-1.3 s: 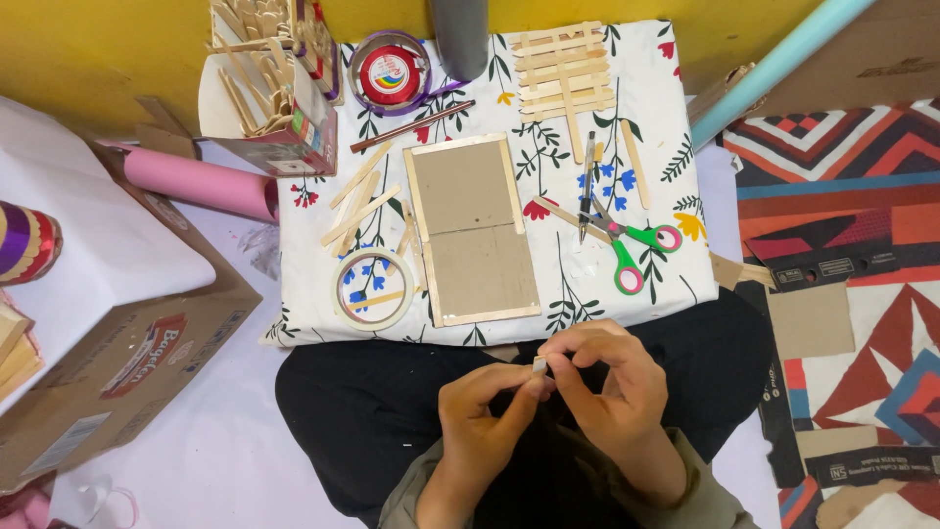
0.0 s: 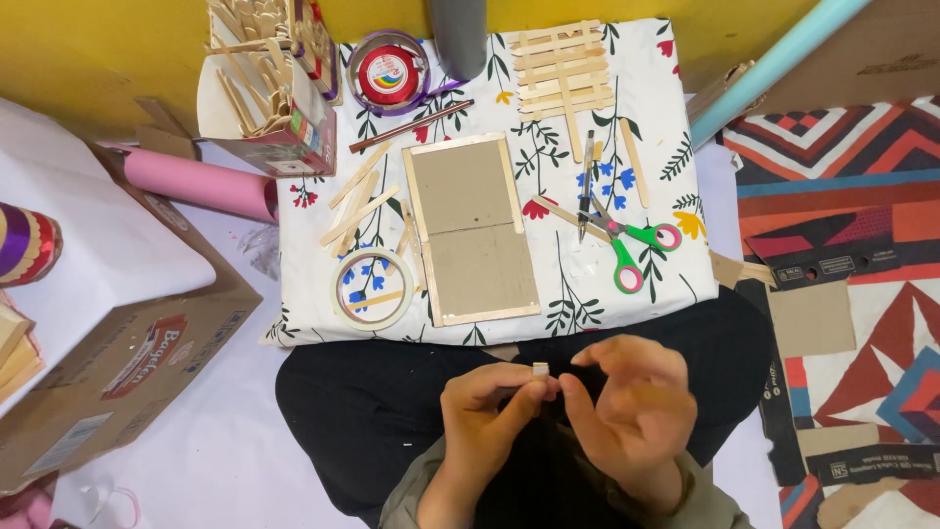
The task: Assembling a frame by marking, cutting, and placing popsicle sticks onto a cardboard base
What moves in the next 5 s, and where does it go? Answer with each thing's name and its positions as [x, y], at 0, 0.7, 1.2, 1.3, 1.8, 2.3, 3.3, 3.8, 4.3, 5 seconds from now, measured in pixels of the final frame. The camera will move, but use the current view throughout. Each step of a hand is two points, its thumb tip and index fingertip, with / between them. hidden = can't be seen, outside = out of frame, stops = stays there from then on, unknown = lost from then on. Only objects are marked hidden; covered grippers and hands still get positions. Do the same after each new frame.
short cut popsicle stick: [540, 372] [552, 386] [546, 382] [546, 382] [548, 381] [545, 377] [526, 366] [532, 354] [559, 353] [527, 268]
left hand: [541, 392]/[542, 384] [554, 402]/[546, 389] [550, 402]/[541, 392] [550, 401]/[540, 392] [551, 399]/[541, 391] [549, 398]/[538, 388] [526, 365]/[522, 353] [527, 349]/[535, 344] [550, 365]/[548, 355] [507, 287]/[517, 277]
right hand: [567, 384]/[621, 386] [560, 399]/[630, 432] [557, 395]/[616, 426] [560, 392]/[623, 424] [558, 393]/[616, 418] [554, 383]/[615, 405] [542, 374]/[577, 377] [643, 288]/[654, 262] [560, 368]/[554, 352] [541, 289]/[534, 288]

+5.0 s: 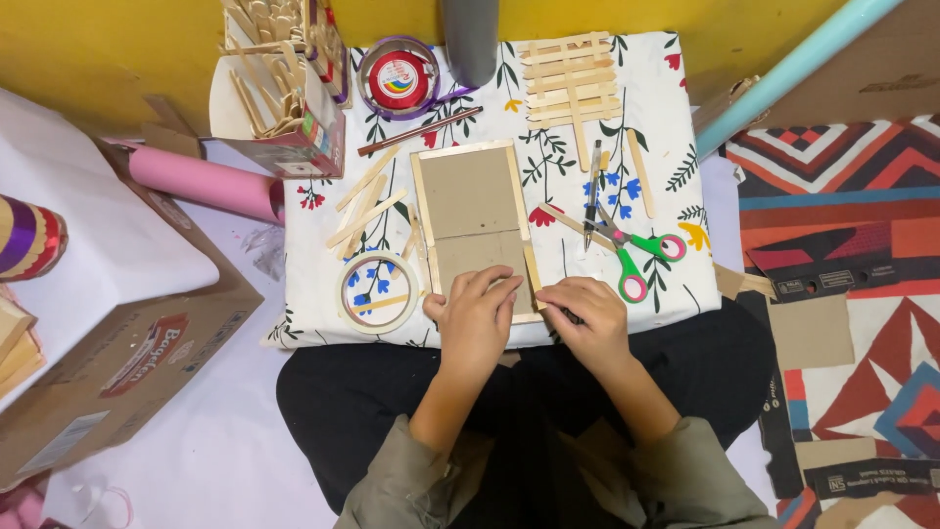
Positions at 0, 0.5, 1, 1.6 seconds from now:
left hand: [512, 294]/[521, 284] [508, 287]/[524, 268] [501, 278]/[528, 252] [502, 282]/[528, 256]

